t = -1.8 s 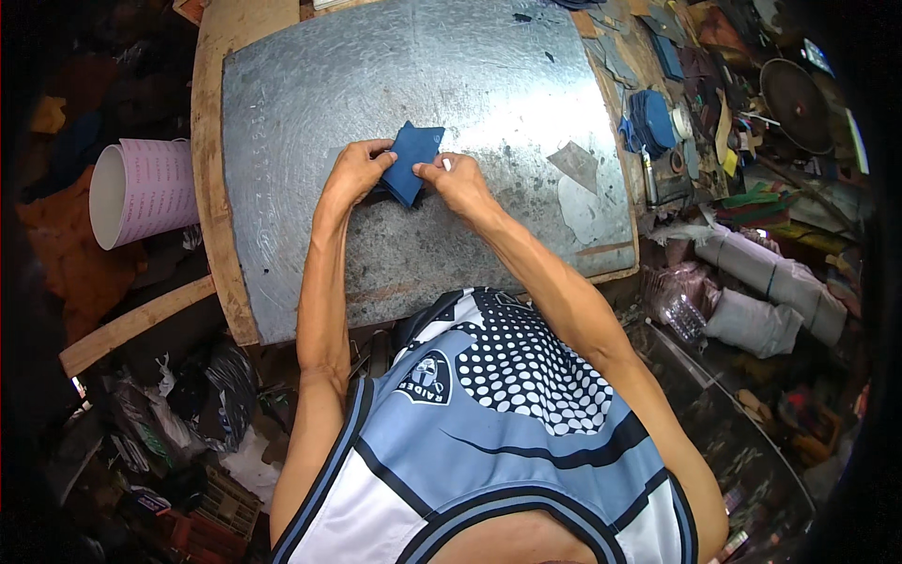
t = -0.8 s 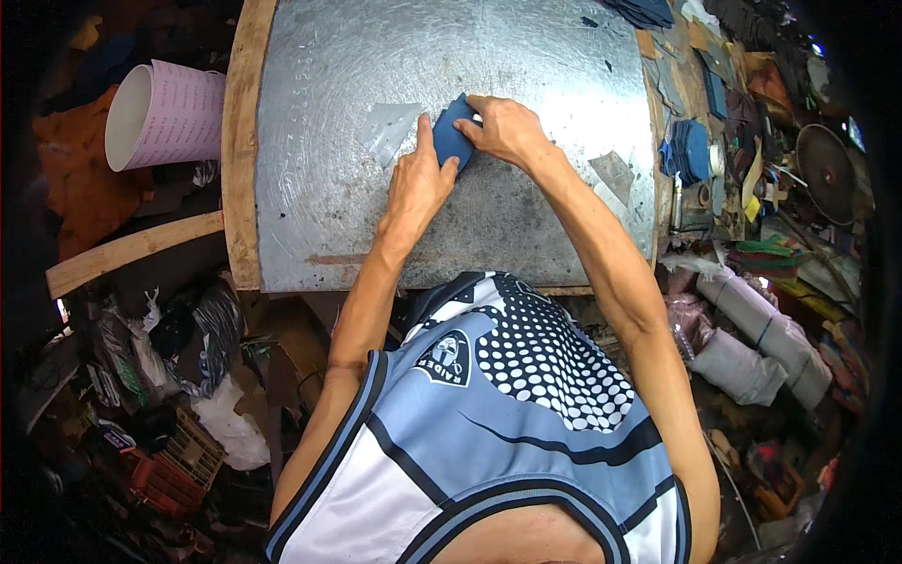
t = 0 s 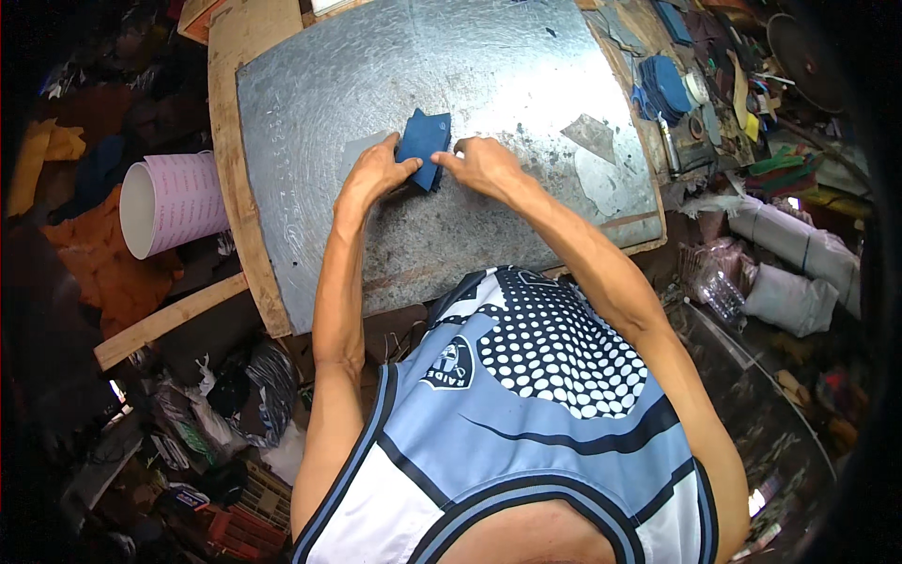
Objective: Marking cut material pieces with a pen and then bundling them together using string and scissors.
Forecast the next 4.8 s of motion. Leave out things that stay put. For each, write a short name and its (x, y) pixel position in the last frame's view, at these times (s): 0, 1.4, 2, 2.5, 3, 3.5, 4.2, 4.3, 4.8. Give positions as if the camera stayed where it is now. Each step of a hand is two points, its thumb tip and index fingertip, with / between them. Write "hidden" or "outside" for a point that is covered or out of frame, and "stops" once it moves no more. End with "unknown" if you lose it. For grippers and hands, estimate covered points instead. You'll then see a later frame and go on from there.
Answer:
small stack of blue cut pieces: (423, 145) (479, 93) (656, 55) (655, 78) (664, 79) (668, 90) stops
white marking pen: (459, 152) (651, 104) (666, 127) (661, 131) (666, 137) (666, 137) hidden hidden hidden
grey pattern template: (589, 135) (589, 135) (589, 135) (589, 135) (589, 135) (589, 135) (606, 182) (617, 180) hidden
translucent pattern template: (361, 152) hidden hidden hidden hidden (357, 155) (591, 185) (604, 182) hidden
left hand: (419, 163)/(399, 141) (478, 84)/(469, 84) (660, 47)/(648, 51) (664, 75)/(650, 75) (676, 83)/(655, 87) (409, 142)/(367, 130) (601, 215)/(606, 182) (613, 213)/(622, 182) (452, 214)/(422, 186)
right hand: (437, 152)/(463, 157) (655, 110)/(656, 108) (681, 111)/(678, 108) (677, 117)/(674, 115) (688, 121)/(688, 121) (587, 178)/(595, 155) (611, 192)/(613, 171) (622, 196)/(627, 177) (615, 179)/(628, 159)

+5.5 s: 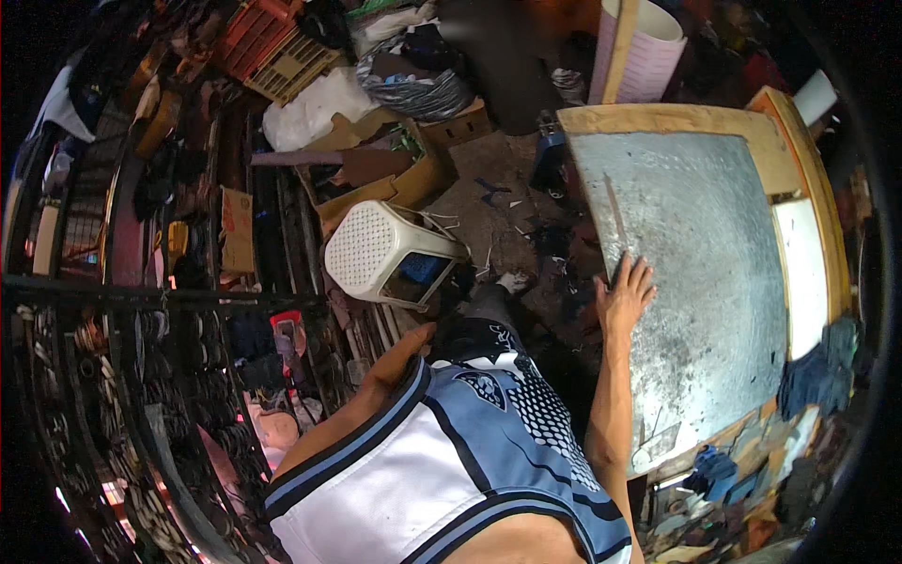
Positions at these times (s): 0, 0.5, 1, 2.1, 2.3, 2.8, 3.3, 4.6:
green plastic string: hidden (411, 144) (411, 144) (411, 144) (411, 144) (411, 144) (410, 144) (367, 93)
left hand: (423, 355)/(417, 352) (412, 291)/(407, 289) (397, 240)/(381, 242) (397, 227)/(365, 251) (399, 235)/(361, 233) (401, 229)/(363, 240) (401, 231)/(362, 230) (405, 164)/(374, 158)
right hand: (606, 275)/(629, 252) (624, 293)/(645, 263) (633, 296)/(661, 273) (425, 138)/(432, 141) (411, 138)/(418, 140) (406, 155)/(412, 156) (411, 138)/(417, 138) (376, 107)/(382, 113)

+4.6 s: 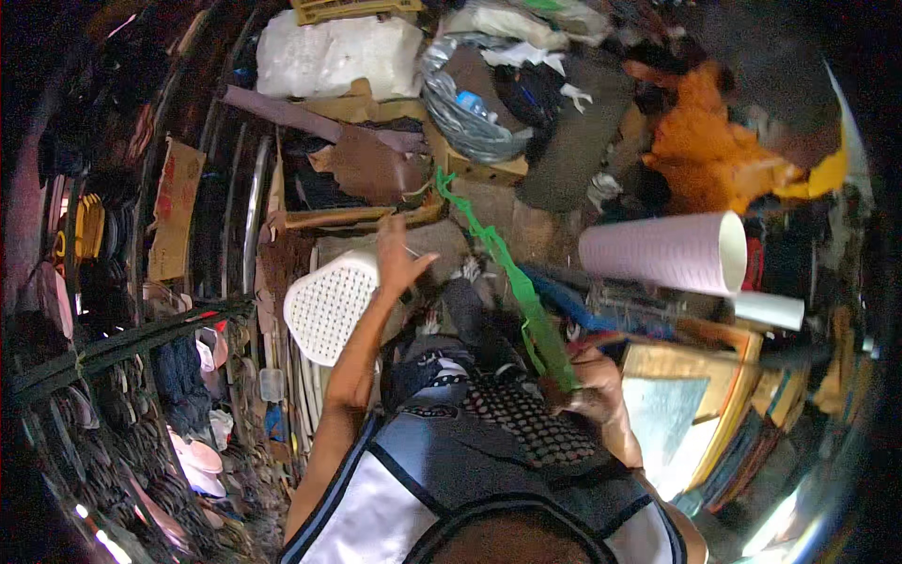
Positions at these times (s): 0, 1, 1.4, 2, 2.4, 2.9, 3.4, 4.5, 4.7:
green plastic string: (514, 282) (657, 451) (650, 464) (590, 437) (628, 477) (619, 471) (585, 463) (622, 477) (607, 472)
green plastic string: hidden (739, 408) (650, 396) (634, 464) (604, 486) (600, 460) (606, 464) (594, 491) (593, 477)
left hand: (435, 260)/(398, 223) (494, 326)/(488, 327) (587, 425)/(573, 418) (641, 431)/(633, 425) (640, 469)/(645, 461) (654, 466)/(647, 465) (664, 455)/(653, 460) (620, 448)/(613, 437) (590, 446)/(584, 436)

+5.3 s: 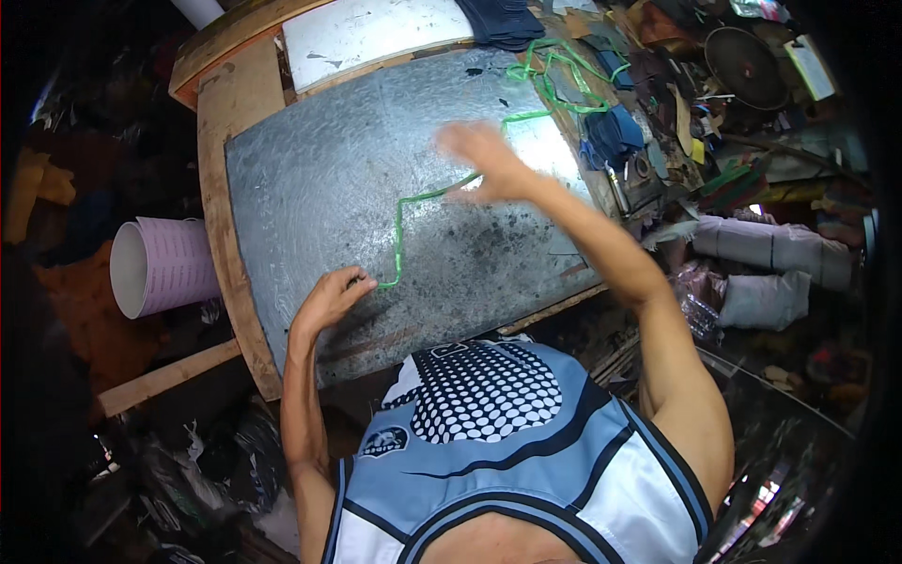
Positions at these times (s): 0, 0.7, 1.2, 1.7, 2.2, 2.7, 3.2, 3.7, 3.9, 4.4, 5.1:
green plastic string: (444, 192) (421, 219) (316, 271) stops
stack of large navy panels: (500, 21) (500, 21) (500, 21) (491, 5) (491, 4) (460, 31) (400, 103) (390, 182) (404, 218) (410, 252) (401, 250)
stack of narrow navy pieces: hidden hidden outside outside outside (462, 5) (395, 73) (387, 141) (413, 187) (419, 245) (383, 258)
left hand: (370, 282)/(362, 288) (295, 277)/(304, 259) (328, 255)/(319, 227) (341, 277)/(318, 258) (336, 291)/(318, 273) (335, 269)/(318, 248) (336, 284)/(322, 265) (341, 257)/(337, 241) (321, 263)/(318, 255) (291, 279)/(285, 263) (337, 217)/(356, 198)
right hand: (459, 176)/(450, 139) (565, 173)/(545, 158) (536, 89)/(530, 84) (514, 23)/(515, 40) (509, 19)/(506, 22) (466, 50)/(472, 52) (412, 122)/(414, 118) (417, 210)/(424, 200) (437, 260)/(445, 244) (488, 314)/(486, 322) (444, 225)/(444, 200)

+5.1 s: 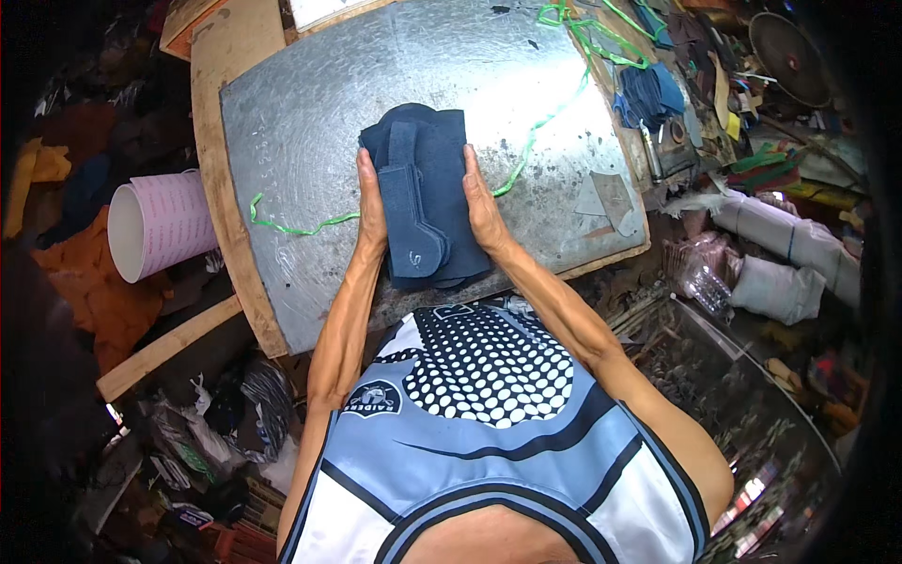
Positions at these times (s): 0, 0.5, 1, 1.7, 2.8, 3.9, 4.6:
stack of narrow navy pieces: (406, 204) (414, 201) (415, 194) (411, 192) (495, 51) (485, 45) (485, 45)
left hand: (361, 165)/(380, 144) (334, 181)/(349, 163) (414, 241)/(396, 221) (395, 235)/(399, 218) (388, 235)/(384, 225) (441, 298)/(406, 244) (442, 300)/(407, 247)
right hand: (470, 175)/(470, 149) (480, 161)/(475, 143) (434, 249)/(466, 218) (425, 236)/(446, 201) (505, 56)/(501, 65) (405, 145)/(404, 115) (409, 144)/(412, 126)

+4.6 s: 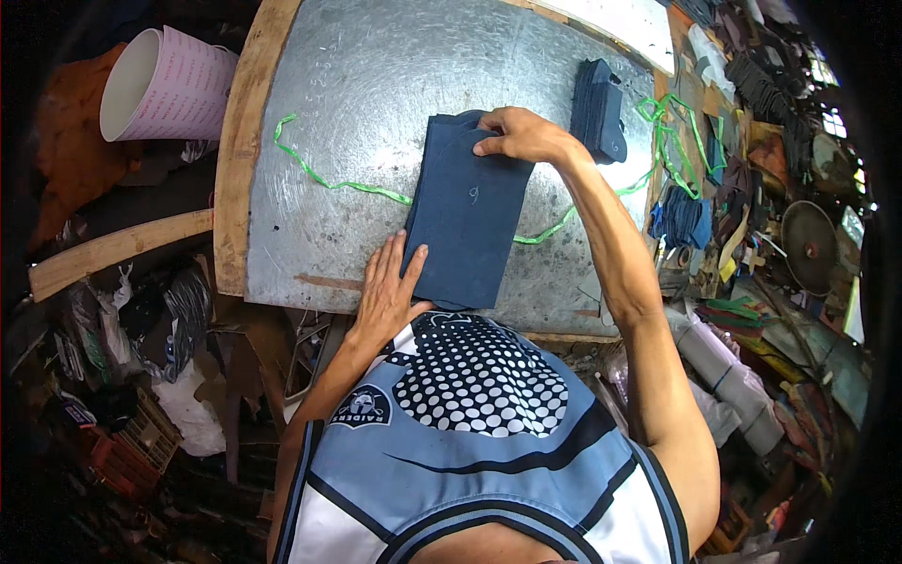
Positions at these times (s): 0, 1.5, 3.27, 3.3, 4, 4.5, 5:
right hand: (478, 150)/(485, 133) (491, 143)/(488, 129) (475, 146)/(464, 117) (475, 146)/(466, 117) (510, 197)/(512, 166) (517, 204)/(518, 172) (524, 207)/(521, 176)

